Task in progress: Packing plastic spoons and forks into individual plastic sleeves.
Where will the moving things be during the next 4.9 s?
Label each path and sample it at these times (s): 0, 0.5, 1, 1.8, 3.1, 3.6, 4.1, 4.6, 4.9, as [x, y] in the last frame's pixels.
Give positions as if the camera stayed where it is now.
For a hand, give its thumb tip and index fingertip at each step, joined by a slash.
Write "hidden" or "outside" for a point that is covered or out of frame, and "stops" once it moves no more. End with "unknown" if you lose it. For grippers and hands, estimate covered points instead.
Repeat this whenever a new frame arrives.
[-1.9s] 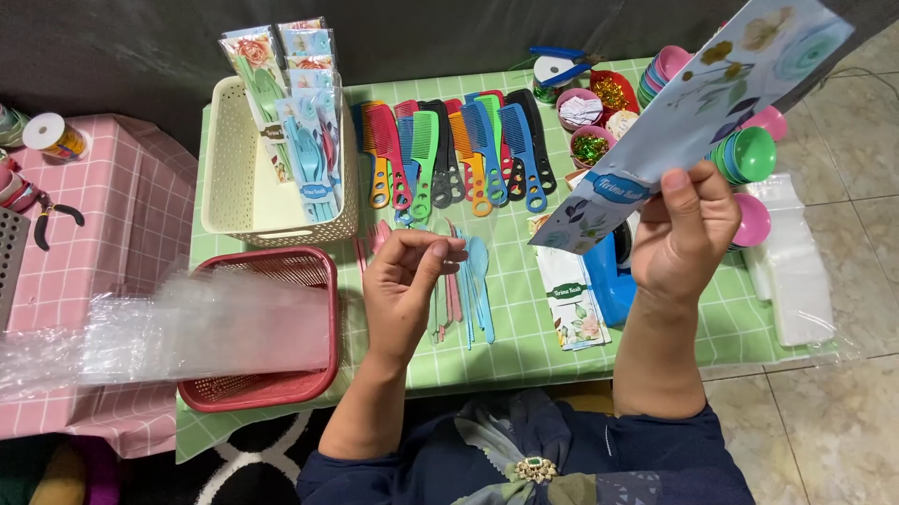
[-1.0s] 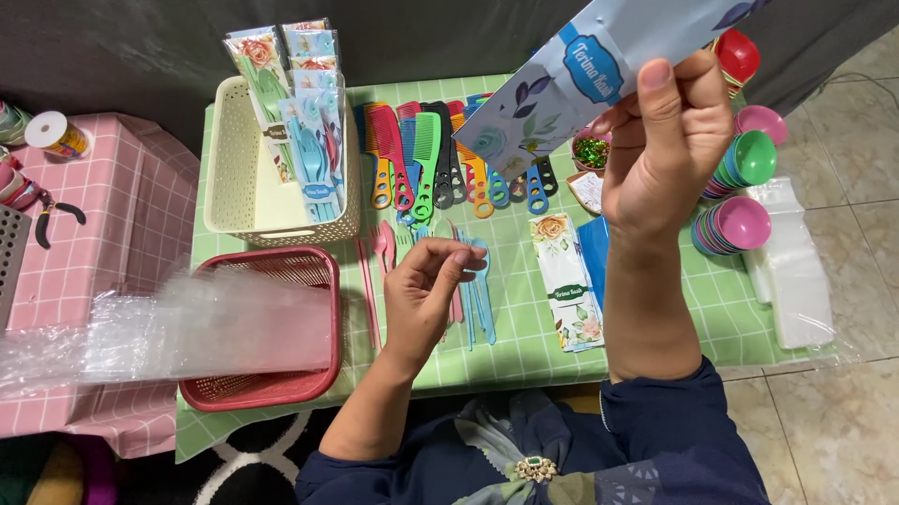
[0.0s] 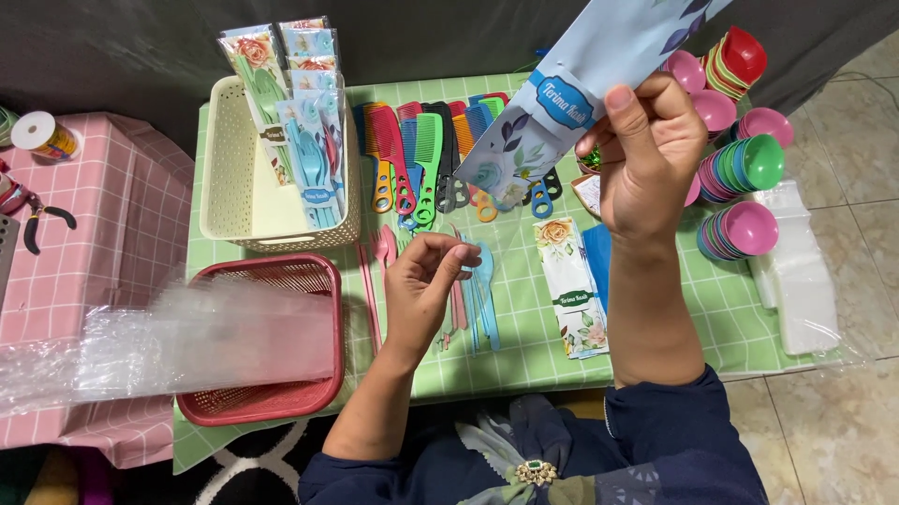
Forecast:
light blue floral thank-you card: [597, 63] [581, 38] [521, 34] [475, 73] [713, 111] [635, 82] [550, 108] [497, 185] [487, 204]
clear plastic sleeve: [475, 247] [473, 244] [476, 242] [489, 247] [493, 247] [495, 251] [488, 270] [479, 297] [467, 328]
left hand: [463, 252]/[461, 251] [459, 250]/[464, 251] [461, 251]/[472, 252] [481, 251]/[489, 254] [482, 254]/[489, 254] [480, 256]/[491, 259] [481, 245]/[490, 248] [478, 244]/[483, 249] [433, 244]/[508, 232]
right hand: [619, 96]/[617, 96] [619, 37]/[614, 53] [553, 43]/[555, 58] [516, 86]/[514, 103] [686, 163]/[725, 136] [649, 119]/[666, 102] [562, 150]/[570, 139] [528, 167]/[560, 86] [504, 144]/[500, 99]

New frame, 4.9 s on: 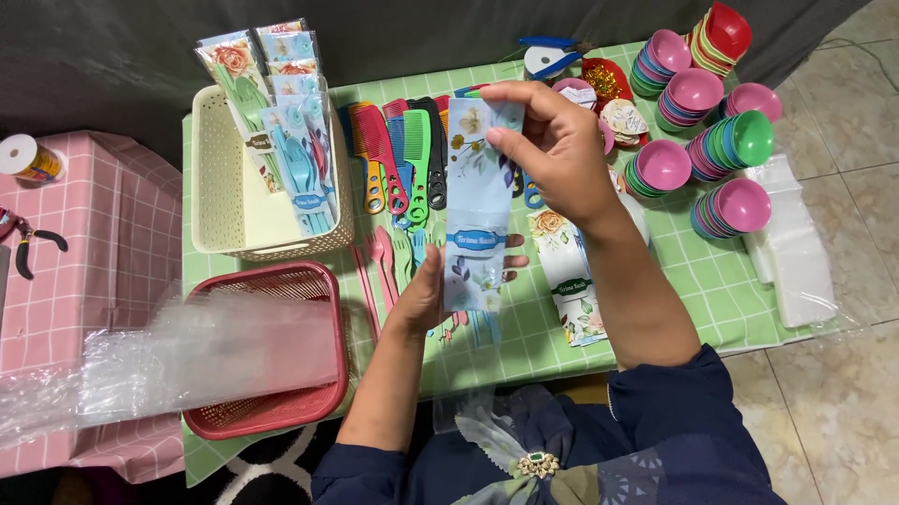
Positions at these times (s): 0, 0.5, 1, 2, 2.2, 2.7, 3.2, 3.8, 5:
light blue floral thank-you card: [479, 203] [432, 235] [426, 235] [462, 217] [469, 214] [471, 211] [460, 210] [438, 213] [403, 210]
clear plastic sleeve: [468, 330] [445, 295] [435, 291] [459, 275] [461, 271] [465, 268] [458, 268] [442, 270] [415, 268]
light blue plastic spoon: [484, 288] [484, 288] [484, 288] [494, 164] [520, 115] [518, 106] [480, 143] [445, 182] [412, 212]
left hand: [427, 248]/[503, 229] [384, 199]/[451, 196] [386, 200]/[450, 204] [430, 202]/[489, 225] [434, 203]/[491, 227] [441, 202]/[494, 220] [429, 197]/[485, 221] [403, 198]/[461, 213] [370, 197]/[427, 204]
right hand: [492, 141]/[485, 96] [478, 187]/[473, 177] [486, 250]/[491, 253] [484, 129]/[490, 130] [539, 80]/[540, 81] [529, 91]/[537, 70] [496, 117]/[484, 98] [453, 150]/[440, 130] [468, 260]/[470, 235]

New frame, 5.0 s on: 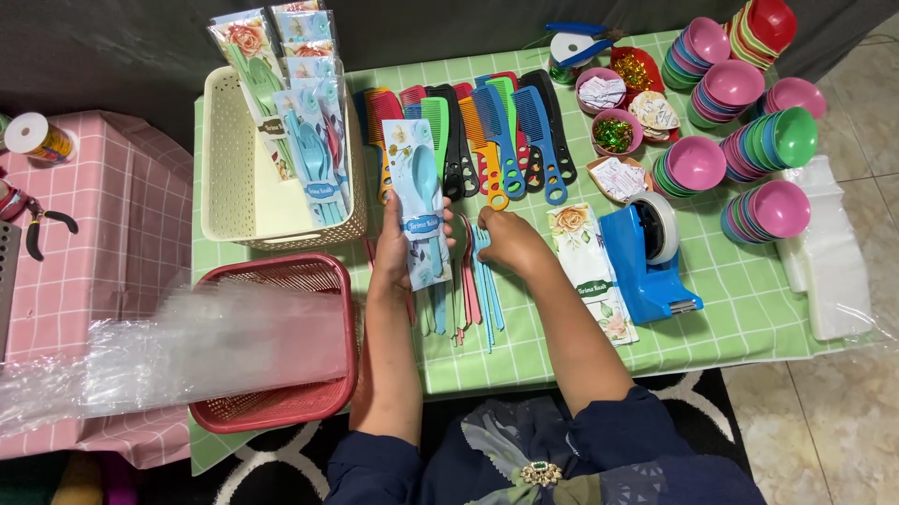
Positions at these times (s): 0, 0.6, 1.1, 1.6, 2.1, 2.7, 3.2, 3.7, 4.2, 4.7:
light blue floral thank-you card: [417, 203] [420, 205] [480, 222] [488, 221] [480, 220] [476, 221] stops
clear plastic sleeve: [427, 264] [430, 265] [469, 276] [473, 274] [472, 274] stops
light blue plastic spoon: [428, 208] [433, 211] [487, 226] [497, 222] [488, 226] [482, 228] stops
light blue plastic fork: [487, 276] [491, 221] [562, 112] [542, 132] [506, 174] [501, 194] [494, 203] [494, 205] [560, 122] [515, 162]
left hand: [383, 189]/[442, 198] [388, 188]/[445, 199] [458, 203]/[505, 225] [467, 204]/[513, 228] [456, 197]/[506, 224] [450, 196]/[499, 220] [436, 194]/[489, 213] [440, 196]/[490, 215] stops
right hand: [481, 257]/[484, 231] [488, 225]/[502, 207] [573, 86]/[595, 51] [522, 114]/[528, 84] [499, 132]/[492, 115] [484, 153]/[475, 138] [466, 172]/[455, 170] [466, 177]/[459, 173] [589, 89]/[588, 80] [508, 121]/[502, 115]

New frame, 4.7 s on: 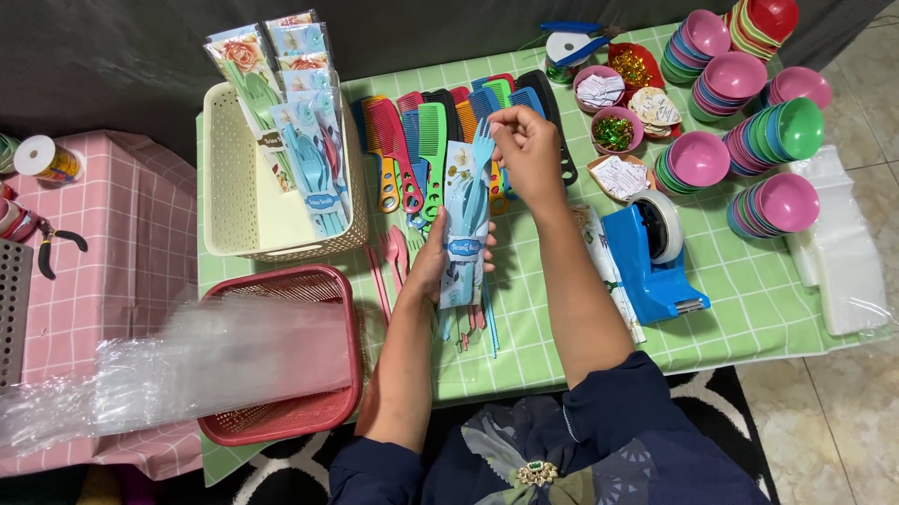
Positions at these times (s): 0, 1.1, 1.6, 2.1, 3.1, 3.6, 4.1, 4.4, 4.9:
light blue floral thank-you card: [465, 226] [451, 226] [445, 225] [405, 216] [445, 222] [484, 232] [491, 234] [488, 231] [479, 230]
clear plastic sleeve: [461, 281] [453, 281] [450, 279] [419, 268] [450, 275] [480, 280] [482, 280] [479, 277] [471, 274]
light blue plastic spoon: [472, 236] [459, 237] [455, 236] [418, 230] [454, 235] [490, 245] [494, 247] [491, 245] [484, 244]
light blue plastic fork: [475, 184] [446, 229] [443, 231] [409, 226] [447, 235] [483, 244] [489, 247] [486, 245] [478, 244]
light blue plastic chopsticks: [489, 304] [489, 304] [489, 304] [489, 304] [515, 198] [535, 116] [506, 156] [496, 169] [479, 191]
left hand: [438, 205]/[490, 225] [423, 201]/[476, 216] [415, 202]/[468, 215] [370, 196]/[431, 200] [417, 205]/[470, 214] [465, 214]/[506, 229] [473, 214]/[511, 231] [465, 210]/[508, 227] [453, 205]/[501, 224]
right hand: [496, 126]/[490, 121] [453, 182]/[444, 183] [452, 186]/[446, 181] [476, 254]/[471, 218] [528, 153]/[549, 89] [548, 86]/[584, 30] [500, 133]/[501, 78] [491, 136]/[493, 94] [478, 147]/[479, 110]

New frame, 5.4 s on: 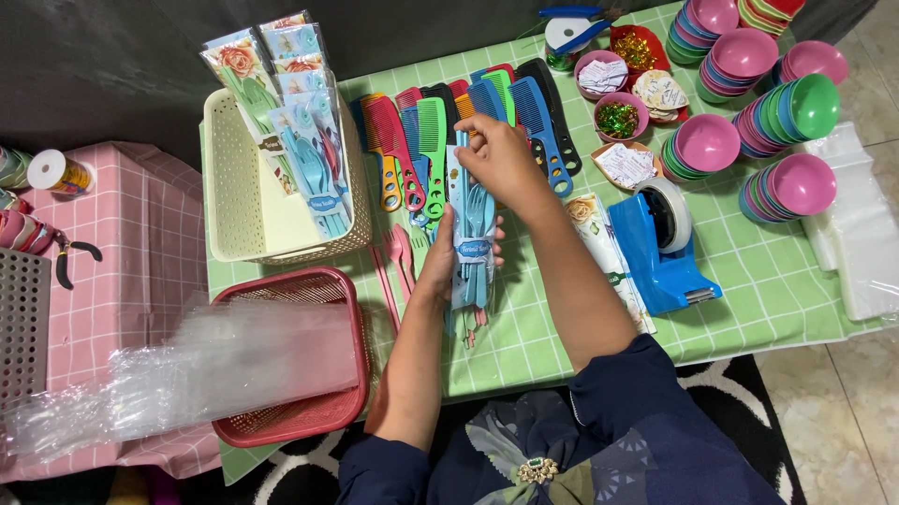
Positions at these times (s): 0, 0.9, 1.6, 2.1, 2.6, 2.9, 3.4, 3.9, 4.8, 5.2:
light blue floral thank-you card: [472, 229] [470, 236] [468, 251] [507, 210] [505, 211] [513, 196] [522, 185] [507, 197] [540, 147] [530, 149]
clear plastic sleeve: [471, 272] [471, 269] [469, 269] [505, 221] [504, 219] [511, 205] [522, 182] [507, 194] [548, 135] [536, 139]
light blue plastic spoon: [480, 243] [477, 248] [476, 261] [508, 228] [505, 225] [511, 215] [524, 203] [509, 210] [532, 167] [521, 169]
light blue plastic fork: [475, 241] [472, 248] [470, 261] [502, 228] [499, 225] [505, 215] [518, 203] [503, 210] [527, 164] [517, 166]
light blue plastic chopsticks: [462, 209] [457, 236] [455, 255] [489, 218] [487, 218] [490, 208] [502, 204] [490, 207] [522, 156] [512, 159]
left hand: [443, 202]/[496, 217] [438, 205]/[495, 218] [424, 206]/[488, 205] [503, 254]/[504, 237] [502, 252]/[502, 233] [486, 240]/[498, 222] [470, 232]/[479, 208] [492, 235]/[486, 207] [478, 233]/[480, 212] [457, 221]/[464, 207]
right hand: [462, 154]/[457, 128] [472, 153]/[462, 154] [470, 182]/[478, 184] [507, 152]/[512, 136] [504, 159]/[492, 145] [510, 141]/[496, 136] [534, 144]/[524, 136] [514, 168]/[507, 176] [595, 57]/[589, 46] [589, 82]/[585, 59]

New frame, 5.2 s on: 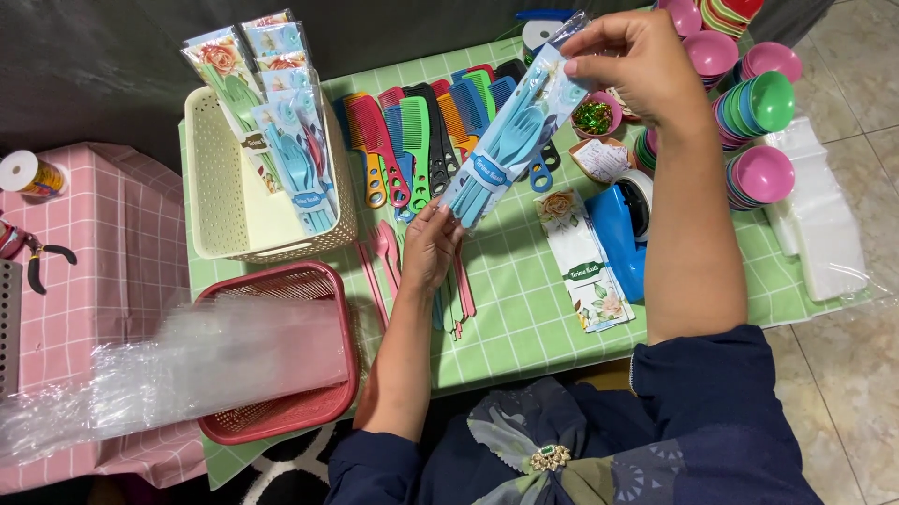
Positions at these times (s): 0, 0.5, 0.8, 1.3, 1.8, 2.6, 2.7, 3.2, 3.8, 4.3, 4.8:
light blue floral thank-you card: [514, 137] [508, 140] [501, 145] [517, 185] [493, 201] [479, 205] [479, 206] [481, 208] [475, 201] [468, 196] [472, 186]
clear plastic sleeve: [520, 128] [513, 130] [506, 138] [520, 178] [493, 191] [475, 192] [475, 193] [478, 195] [472, 189] [466, 184] [471, 173]
light blue plastic spoon: [506, 157] [498, 162] [494, 163] [511, 205] [497, 216] [485, 219] [485, 219] [487, 219] [483, 211] [475, 207] [479, 198]
light blue plastic fork: [501, 154] [494, 158] [488, 161] [507, 202] [492, 216] [480, 219] [480, 219] [483, 220] [478, 211] [471, 207] [474, 199]
light blue plastic chopsticks: [499, 142] [491, 146] [487, 148] [503, 188] [478, 208] [465, 213] [465, 213] [467, 215] [463, 208] [456, 201] [459, 191]
left hand: [443, 210]/[450, 197] [433, 206]/[446, 190] [442, 214]/[441, 191] [486, 249]/[490, 225] [491, 239]/[496, 220] [485, 236]/[485, 215] [486, 237]/[486, 214] [486, 239]/[485, 216] [476, 228]/[478, 209] [462, 212]/[460, 194] [455, 167]/[447, 149]
right hand: [570, 71]/[566, 48] [574, 73]/[560, 57] [571, 102]/[571, 77] [562, 130]/[557, 114] [527, 166]/[554, 85] outside/[529, 495] [563, 501]/outside [536, 488]/[500, 470] [476, 218]/[511, 158] [474, 195]/[493, 136] [480, 185]/[481, 178]

